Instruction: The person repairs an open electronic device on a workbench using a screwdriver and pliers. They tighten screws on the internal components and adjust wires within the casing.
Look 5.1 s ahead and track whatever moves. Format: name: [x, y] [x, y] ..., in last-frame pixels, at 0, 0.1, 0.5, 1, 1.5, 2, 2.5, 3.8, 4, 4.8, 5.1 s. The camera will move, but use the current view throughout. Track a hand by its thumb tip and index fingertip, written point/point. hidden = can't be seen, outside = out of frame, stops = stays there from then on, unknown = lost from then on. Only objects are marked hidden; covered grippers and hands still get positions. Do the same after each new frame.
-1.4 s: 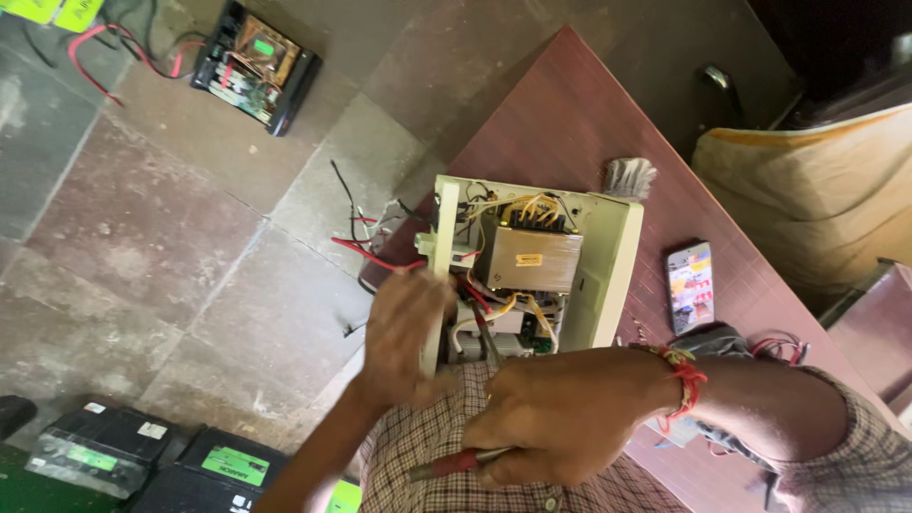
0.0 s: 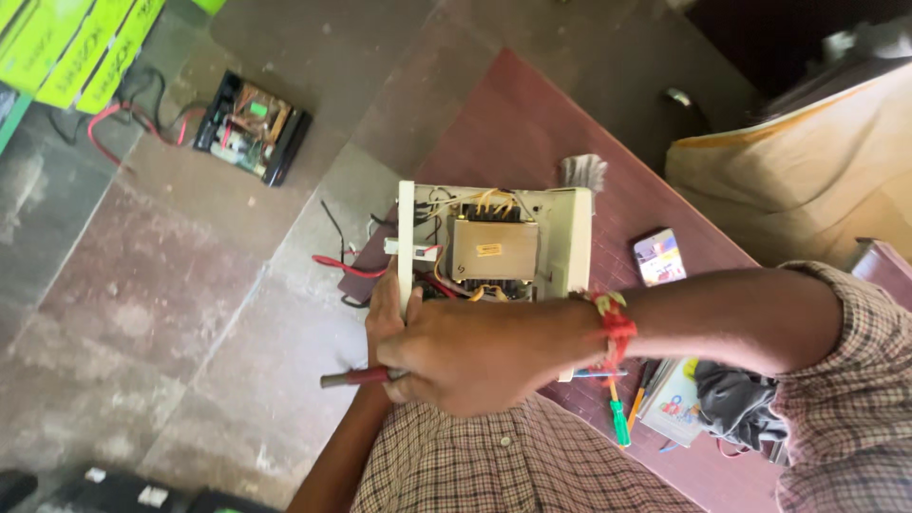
red-handled T socket wrench: [382, 363] [386, 366] [399, 346] [707, 297] [607, 274] [611, 265] [615, 269] [622, 285] stops
blue-handled T socket wrench: [596, 373] [596, 373] [596, 373] [596, 373] [596, 373] [596, 373] [596, 373] [650, 422] [690, 475] [724, 446] [718, 470]
left hand: [418, 293]/[401, 259] [422, 296]/[402, 263] [419, 297]/[403, 270] [413, 286]/[393, 256] [416, 286]/[398, 255] [417, 285]/[398, 253] [417, 285]/[399, 254] [419, 283]/[392, 250] [412, 303]/[380, 272] [398, 358]/[370, 335] [397, 350]/[371, 325]
right hand: [397, 396]/[412, 381] [404, 398]/[396, 375] [484, 372]/[452, 348] [748, 374]/[750, 375] [627, 328]/[618, 314] [625, 320]/[624, 320] [618, 332]/[641, 336] [659, 443]/[666, 426] [717, 473]/[732, 450] [780, 459]/[793, 437] [765, 480]/[785, 455]

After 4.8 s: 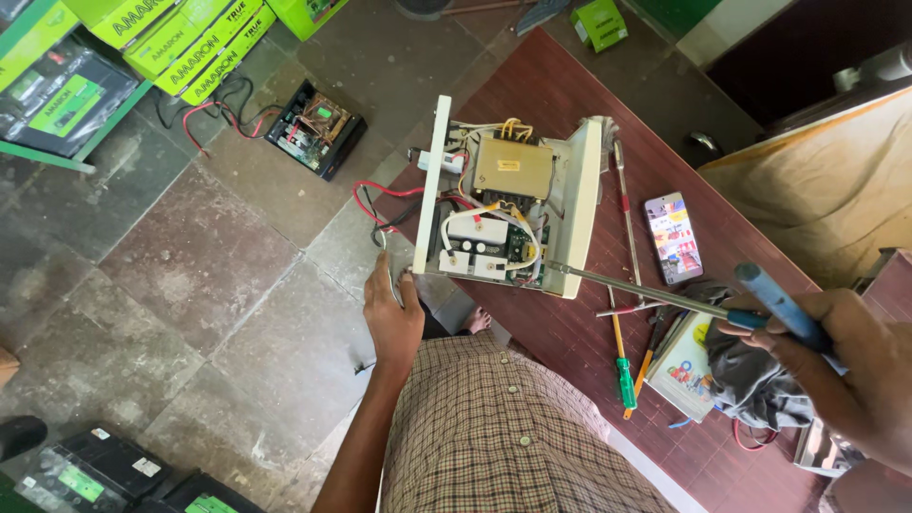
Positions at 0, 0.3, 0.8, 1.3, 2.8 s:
blue-handled T socket wrench: [705, 308] [691, 302] [586, 262] [485, 226] [442, 228]
left hand: [406, 276]/[384, 252] [407, 271]/[387, 244] [405, 258]/[391, 230] [422, 259]/[398, 220] [435, 228]/[414, 193]
right hand: [772, 340]/[781, 314] [750, 337]/[765, 308] [650, 307]/[652, 276] [553, 252]/[532, 238] [457, 269]/[474, 224]

